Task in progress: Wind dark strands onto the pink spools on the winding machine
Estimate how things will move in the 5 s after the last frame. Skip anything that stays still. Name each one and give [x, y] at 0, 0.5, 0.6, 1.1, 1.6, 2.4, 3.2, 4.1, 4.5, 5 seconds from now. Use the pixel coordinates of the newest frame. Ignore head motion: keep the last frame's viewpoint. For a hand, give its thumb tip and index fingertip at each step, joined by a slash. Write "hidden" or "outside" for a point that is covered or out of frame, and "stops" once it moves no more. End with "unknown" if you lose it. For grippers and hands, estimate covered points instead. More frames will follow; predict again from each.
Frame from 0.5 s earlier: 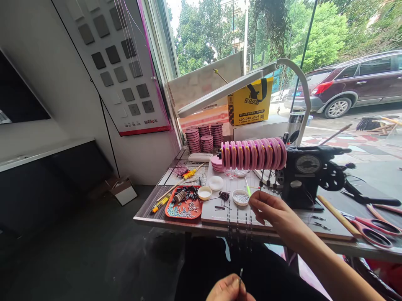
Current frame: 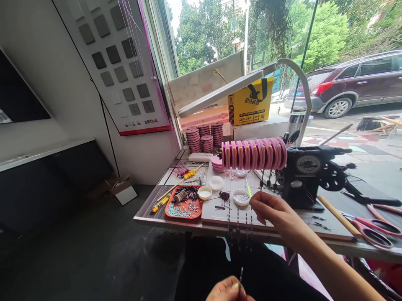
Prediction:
thin line with dark beads: [251, 230] [252, 232] [251, 231] [251, 231] [251, 230] hidden [253, 217] stops
thin line with dark beads: hidden hidden hidden hidden hidden [263, 189] [263, 216] [262, 221] [264, 184] [262, 187]
right hand: [249, 198]/[253, 209] [256, 212]/[264, 227] [252, 225]/[261, 240] [246, 255]/[253, 273] [252, 248]/[249, 254] [265, 183]/[264, 188] [265, 177]/[263, 182] [264, 167]/[262, 172] [261, 167]/[266, 174] [259, 173]/[265, 182]

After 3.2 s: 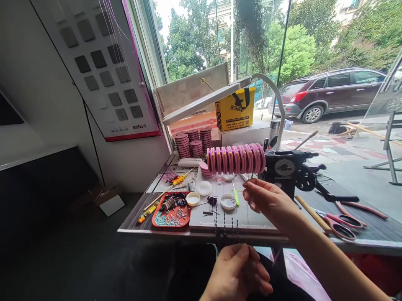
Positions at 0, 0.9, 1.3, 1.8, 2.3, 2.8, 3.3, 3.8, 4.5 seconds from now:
thin line with dark beads: [246, 222] [246, 227] [246, 190] [245, 193] [243, 212] [242, 219] [242, 222] [241, 224] [241, 228]
left hand: [248, 242]/[258, 258] [245, 259]/[255, 254] [254, 188]/[261, 192] [248, 191]/[251, 199] [246, 216]/[246, 233] [243, 228]/[247, 245] [241, 233]/[246, 246] [238, 236]/[245, 250] [238, 241]/[246, 257]
right hand: [246, 184]/[246, 188] [246, 174]/[246, 178] [243, 174]/[248, 180] [241, 180]/[247, 188] stops

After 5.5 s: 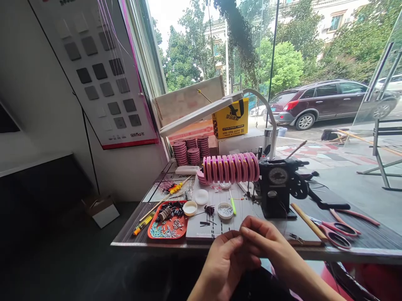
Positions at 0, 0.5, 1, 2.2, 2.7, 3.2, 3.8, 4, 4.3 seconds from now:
thin line with dark beads: [241, 227] [241, 219] [248, 198] [245, 229] [245, 230] [245, 229] [246, 200] [244, 209] [244, 222]
left hand: [247, 237]/[249, 237] [245, 231]/[242, 237] [251, 197]/[255, 200] [248, 265]/[258, 280] unknown
right hand: [240, 227]/[247, 239] [248, 189]/[244, 188] [248, 190]/[247, 195] [248, 187]/[247, 193] [247, 187]/[248, 193] [247, 182]/[245, 185] [246, 188]/[248, 194] stops

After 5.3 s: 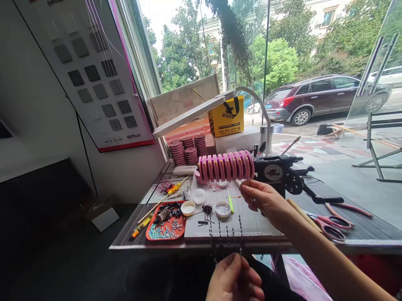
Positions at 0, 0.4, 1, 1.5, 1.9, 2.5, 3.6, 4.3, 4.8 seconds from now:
thin line with dark beads: hidden hidden hidden hidden hidden [249, 202] [254, 206] [255, 230] [255, 230]
right hand: [240, 186]/[244, 194] [240, 186]/[243, 193] [240, 200]/[246, 210] [244, 236]/[249, 247] [246, 231]/[246, 239] [244, 184]/[245, 190] [250, 186]/[254, 195] stops

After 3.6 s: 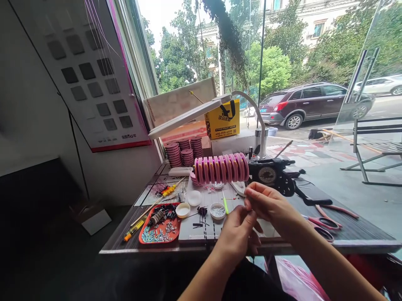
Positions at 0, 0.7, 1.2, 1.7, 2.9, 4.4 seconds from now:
thin line with dark beads: [249, 209] [250, 233] stops
left hand: [259, 208]/[259, 216] [245, 261]/[257, 284] [245, 270]/[260, 287] [251, 282]/[267, 279] [245, 247]/[250, 260] [245, 268]/[252, 261]
right hand: [245, 189]/[250, 198] [245, 191]/[250, 199] [245, 190]/[250, 198] [245, 187]/[248, 195] [244, 190]/[247, 195] [244, 200]/[252, 211]

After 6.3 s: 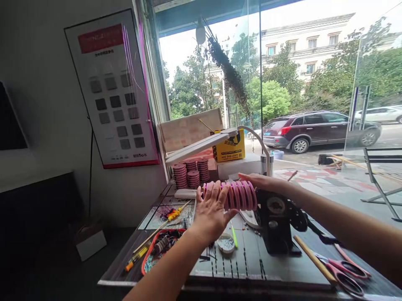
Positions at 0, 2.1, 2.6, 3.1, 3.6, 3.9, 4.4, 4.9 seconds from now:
left hand: [235, 208]/[228, 185] [230, 180]/[226, 186] [229, 180]/[227, 185] [228, 178]/[228, 180] [232, 184]/[232, 187] [228, 182]/[229, 188] [249, 188]/[239, 184] [249, 181]/[238, 187]
right hand: [239, 172]/[239, 181] [235, 172]/[233, 173] [241, 196]/[237, 197] [243, 191]/[238, 191] [234, 206]/[231, 208] [248, 190]/[241, 185] [255, 199]/[247, 192] [241, 244]/[231, 247]

